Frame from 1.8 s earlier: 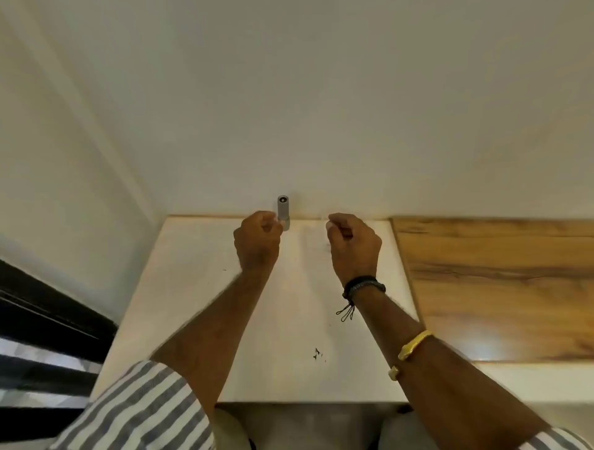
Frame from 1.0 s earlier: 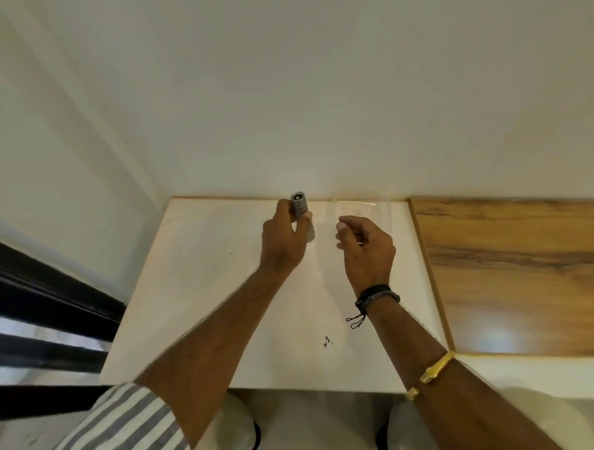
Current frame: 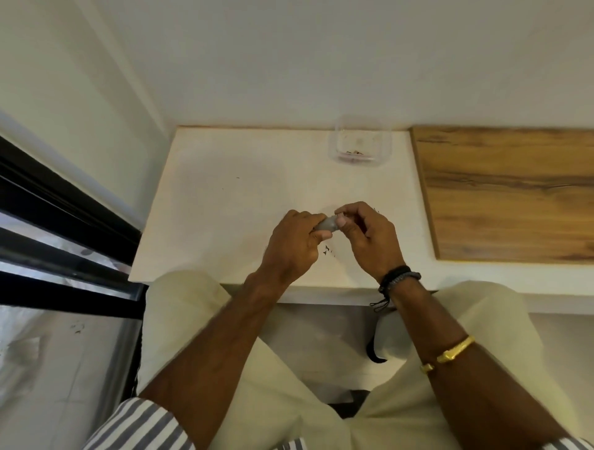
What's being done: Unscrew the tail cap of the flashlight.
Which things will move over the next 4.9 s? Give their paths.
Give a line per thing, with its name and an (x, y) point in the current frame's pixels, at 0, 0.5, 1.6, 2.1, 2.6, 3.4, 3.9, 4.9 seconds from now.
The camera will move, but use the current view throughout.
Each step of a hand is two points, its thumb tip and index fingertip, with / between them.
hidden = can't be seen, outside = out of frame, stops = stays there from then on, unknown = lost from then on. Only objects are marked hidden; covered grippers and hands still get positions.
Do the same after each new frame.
flashlight tail cap: (339, 222) (341, 226) (341, 229) (342, 230) (343, 232) (342, 234) (343, 234) (379, 212)
right hand: (342, 216)/(340, 212) (339, 234)/(336, 216) (344, 235)/(342, 223) (342, 239)/(339, 221) (340, 241)/(339, 219) (345, 230)/(345, 226) (347, 226)/(344, 225) (378, 214)/(382, 212)

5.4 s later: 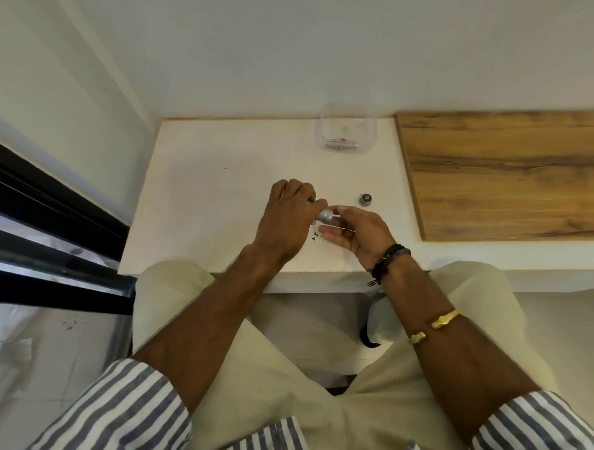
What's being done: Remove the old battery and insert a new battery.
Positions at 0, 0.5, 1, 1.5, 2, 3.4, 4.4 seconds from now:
gray flashlight body: (319, 213) (307, 202) (290, 189) stops
black battery holder: (328, 209) (334, 209) (340, 202) (337, 197) (325, 224) (324, 222) (319, 221)
silver and orange battery: hidden (333, 207) (341, 199) (339, 194) (329, 225) (332, 224) (367, 194)
left hand: (303, 216)/(318, 204) (297, 205)/(308, 194) (290, 194)/(291, 184) (279, 188)/(268, 173) (321, 222)/(323, 208) (323, 220)/(320, 209) (314, 221)/(321, 209)
right hand: (339, 211)/(326, 213) (343, 214)/(341, 209) (350, 208)/(348, 205) (346, 208)/(343, 206) (335, 224)/(330, 219) (337, 216)/(336, 215) (374, 200)/(374, 196)

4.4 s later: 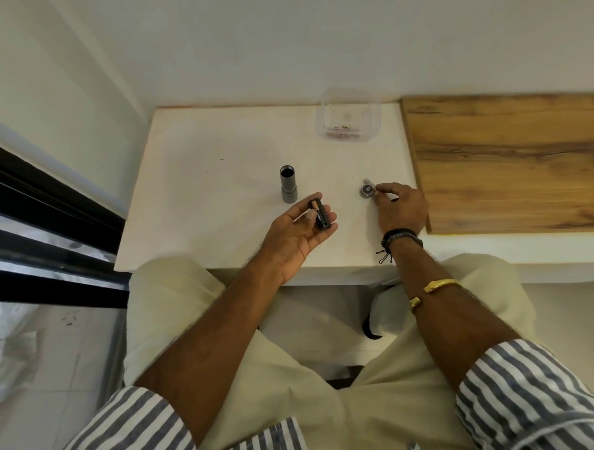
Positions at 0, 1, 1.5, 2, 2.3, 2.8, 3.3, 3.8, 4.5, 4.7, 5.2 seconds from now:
black battery holder: (319, 214) (321, 217) (322, 219) (327, 220) (323, 214) (318, 216) (316, 215) (321, 212) (320, 223) stops
black and copper battery: (316, 211) (324, 213) hidden hidden hidden (371, 194) (375, 181) stops
copper-colored battery: hidden hidden hidden hidden hidden (321, 215) (318, 214) (321, 212) (323, 227) stops
left hand: (314, 214)/(321, 202) (320, 219)/(321, 202) (319, 222)/(320, 205) (324, 223)/(327, 204) (323, 216)/(319, 199) (314, 215)/(317, 211) (310, 213)/(319, 205) (312, 212)/(320, 205) (315, 215)/(318, 213) (316, 218)/(317, 216) (319, 219)/(321, 218)
right hand: (378, 191)/(377, 186) (331, 214)/(330, 211) (325, 217)/(327, 211) (333, 220)/(333, 210) (333, 210)/(331, 206) (365, 195)/(366, 187) (379, 185)/(378, 182) (362, 187)/(357, 181) (327, 229)/(324, 215) stops

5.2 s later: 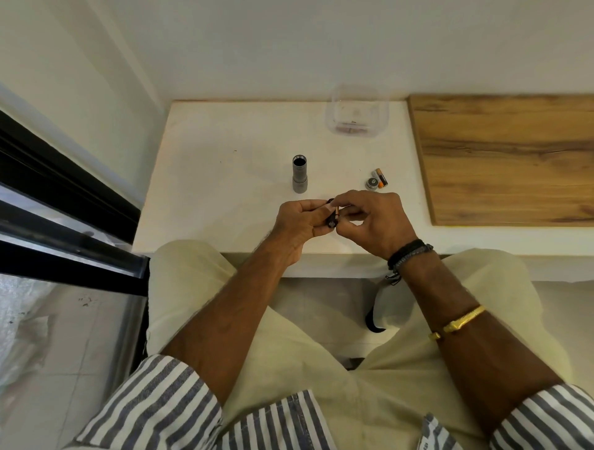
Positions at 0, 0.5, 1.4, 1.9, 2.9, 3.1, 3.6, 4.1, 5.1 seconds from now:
black battery holder: (331, 214) (325, 206) (328, 196) (328, 194) (326, 189) (326, 188) (330, 193) (329, 198) (334, 199)
copper-colored battery: (337, 212) (333, 203) (389, 177) stops
rose-gold battery: hidden hidden hidden hidden (361, 97) (350, 135) (338, 186) (335, 194) (335, 197)
left hand: (329, 207)/(331, 206) (322, 202)/(323, 198) (322, 196)/(329, 189) (322, 194)/(328, 186) (320, 191)/(327, 182) (320, 188)/(327, 180) (324, 191)/(328, 181) (324, 196)/(328, 187) (329, 199)/(333, 190)
right hand: (339, 218)/(333, 202) (342, 208)/(342, 202) (392, 182)/(394, 176) (366, 123)/(362, 118) (359, 105)/(354, 101) (353, 134)/(350, 125) (348, 182)/(351, 178) (339, 192)/(340, 185) (340, 199)/(338, 196)

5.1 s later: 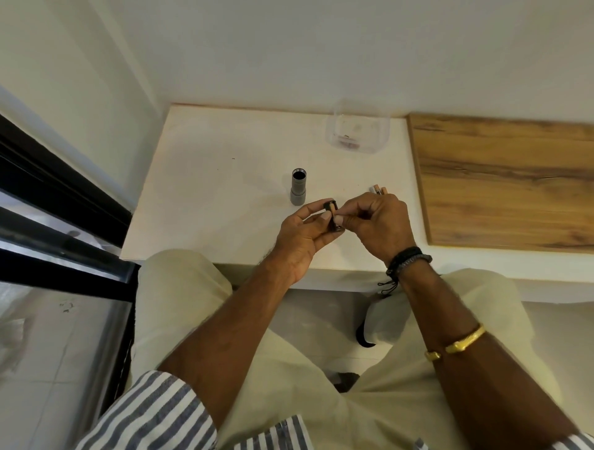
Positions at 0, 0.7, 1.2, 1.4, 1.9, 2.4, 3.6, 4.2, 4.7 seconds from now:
rose-gold battery: (334, 212) (319, 210) (323, 209) (324, 208) hidden hidden hidden hidden hidden
rose-gold battery: hidden hidden (348, 140) (351, 138) (350, 165) (342, 207) (323, 223) (322, 218) (327, 218)
rose-gold battery: hidden hidden hidden hidden (343, 144) (343, 144) (343, 144) (357, 116) (351, 192)
left hand: (328, 214)/(333, 205) (317, 207)/(323, 203) (322, 205)/(326, 194) (321, 205)/(326, 193) (322, 206)/(325, 195) (329, 216)/(330, 202) (319, 215)/(323, 212) stops
right hand: (339, 216)/(338, 212) (359, 130)/(354, 129) (359, 132)/(359, 133) (358, 133)/(356, 132) (351, 167)/(349, 156) (340, 210)/(339, 197) (351, 129)/(349, 127) (354, 123)/(350, 120) (353, 193)/(354, 181)

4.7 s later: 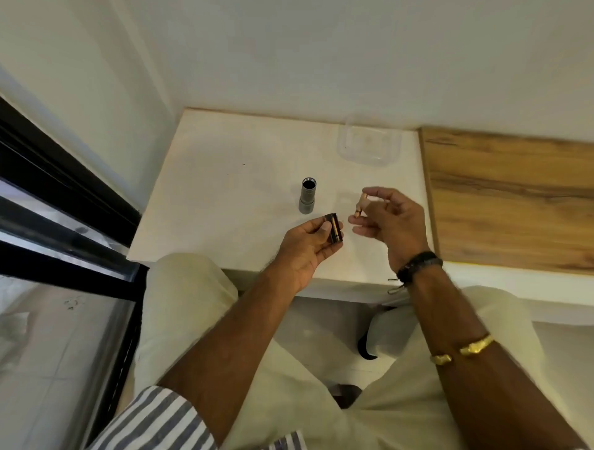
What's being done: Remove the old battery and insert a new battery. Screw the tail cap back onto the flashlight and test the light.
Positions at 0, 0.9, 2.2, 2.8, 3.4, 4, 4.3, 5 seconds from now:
gray flashlight body: (307, 195) (307, 195) (307, 195) (307, 195) (307, 195) (307, 193) (316, 201) (331, 227)
black battery holder: (333, 228) (335, 232) (330, 229) (342, 232) (343, 228) (359, 219) (365, 213) (344, 223)
rose-gold battery: (360, 204) (352, 228) (334, 228) (339, 234) (341, 232) (360, 217) (367, 210) hidden
left hand: (329, 226)/(336, 222) (328, 232)/(334, 227) (326, 229)/(328, 222) (338, 231)/(334, 218) (333, 226)/(327, 223) (319, 196)/(301, 178) (324, 206)/(320, 201) (339, 233)/(332, 218)
right hand: (363, 205)/(363, 193) (362, 231)/(363, 221) (334, 242)/(335, 231) (341, 241)/(346, 230) (345, 233)/(357, 226) (371, 220)/(375, 220) (380, 214)/(384, 216) (362, 218)/(362, 218)

